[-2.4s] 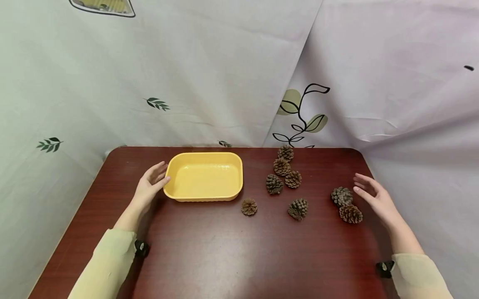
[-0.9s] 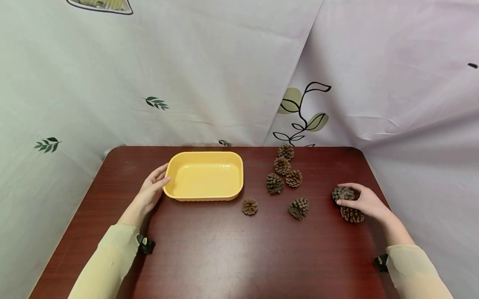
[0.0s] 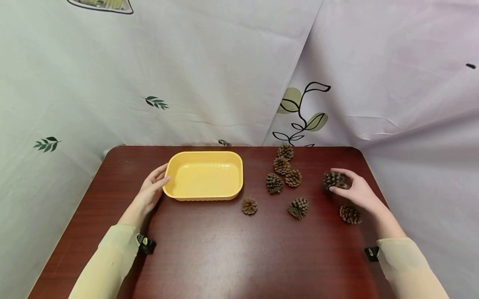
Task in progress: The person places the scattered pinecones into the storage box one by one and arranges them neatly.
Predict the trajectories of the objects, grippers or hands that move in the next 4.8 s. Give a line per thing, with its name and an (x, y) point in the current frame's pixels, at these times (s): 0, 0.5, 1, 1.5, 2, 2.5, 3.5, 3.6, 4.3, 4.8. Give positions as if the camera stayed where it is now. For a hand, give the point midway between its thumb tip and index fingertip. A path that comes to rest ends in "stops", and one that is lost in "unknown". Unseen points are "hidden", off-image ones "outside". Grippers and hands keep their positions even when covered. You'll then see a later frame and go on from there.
large gray-brown pinecone: (334, 181) (313, 171) (283, 170) (256, 169) (232, 169) (209, 172) (187, 180) (187, 180) (182, 186) (185, 185)
right hand: (330, 179) (308, 170) (279, 169) (250, 168) (224, 168) (200, 172) (176, 183) (176, 183) (177, 185) (183, 187)

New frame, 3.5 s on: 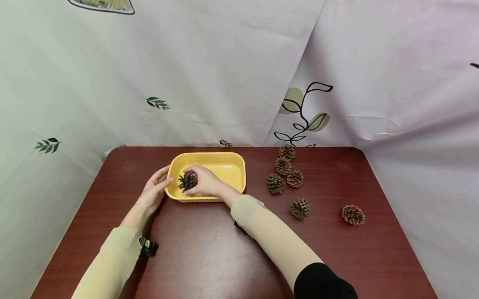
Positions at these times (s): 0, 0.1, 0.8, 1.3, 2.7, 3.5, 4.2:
large gray-brown pinecone: (189, 181) (188, 181) (183, 186) (187, 186) (186, 190) stops
right hand: (178, 184) (177, 184) (178, 185) (184, 187) (206, 175) (245, 184) (250, 203)

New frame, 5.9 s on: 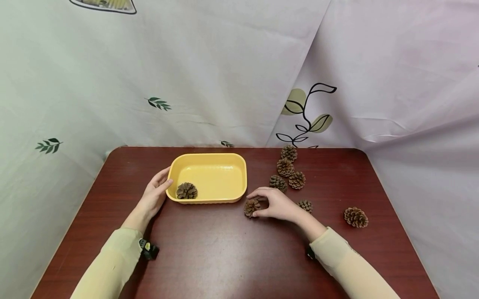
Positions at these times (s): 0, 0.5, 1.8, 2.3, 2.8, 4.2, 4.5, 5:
small reddish-brown pinecone: (252, 208) (245, 205) (213, 188) (208, 188) (203, 189) stops
right hand: (246, 208) (239, 206) (205, 188) (197, 190) (194, 192) (204, 186) (212, 183) (234, 186)

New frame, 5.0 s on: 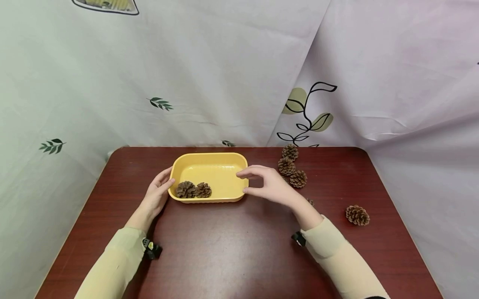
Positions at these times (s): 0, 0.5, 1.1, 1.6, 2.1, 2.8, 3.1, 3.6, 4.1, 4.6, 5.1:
dark tapered pinecone: (304, 210) (304, 210) (304, 210) (304, 210) (304, 210) (304, 210) (304, 210) (303, 210) (294, 203) (274, 193) (255, 184)
right hand: (236, 185) (268, 189) (297, 194) (307, 198) (307, 202) (308, 204) (308, 204) (307, 204) (297, 197) (277, 187) (257, 178)

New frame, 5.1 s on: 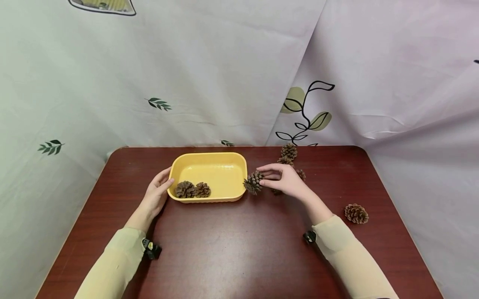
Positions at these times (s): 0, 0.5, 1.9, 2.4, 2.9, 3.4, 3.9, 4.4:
dark tapered pinecone: (254, 184) (236, 180) (221, 187) (220, 187) stops
right hand: (256, 177) (236, 176) (215, 186) (213, 187) (214, 188) (213, 188) (224, 182) (251, 183)

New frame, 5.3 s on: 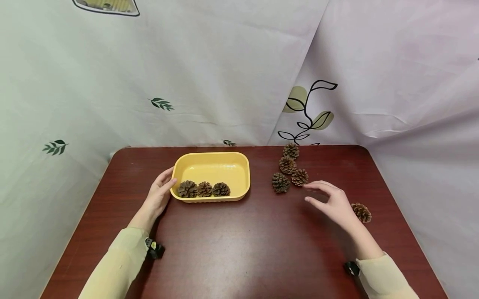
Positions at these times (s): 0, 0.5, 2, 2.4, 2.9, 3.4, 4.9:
oval brown pinecone: (361, 213) (361, 213) (359, 214) (359, 213) (352, 206) (328, 198) (265, 180)
right hand: (303, 194) (332, 199) (358, 213) (357, 213) (350, 206) (326, 197) (260, 180)

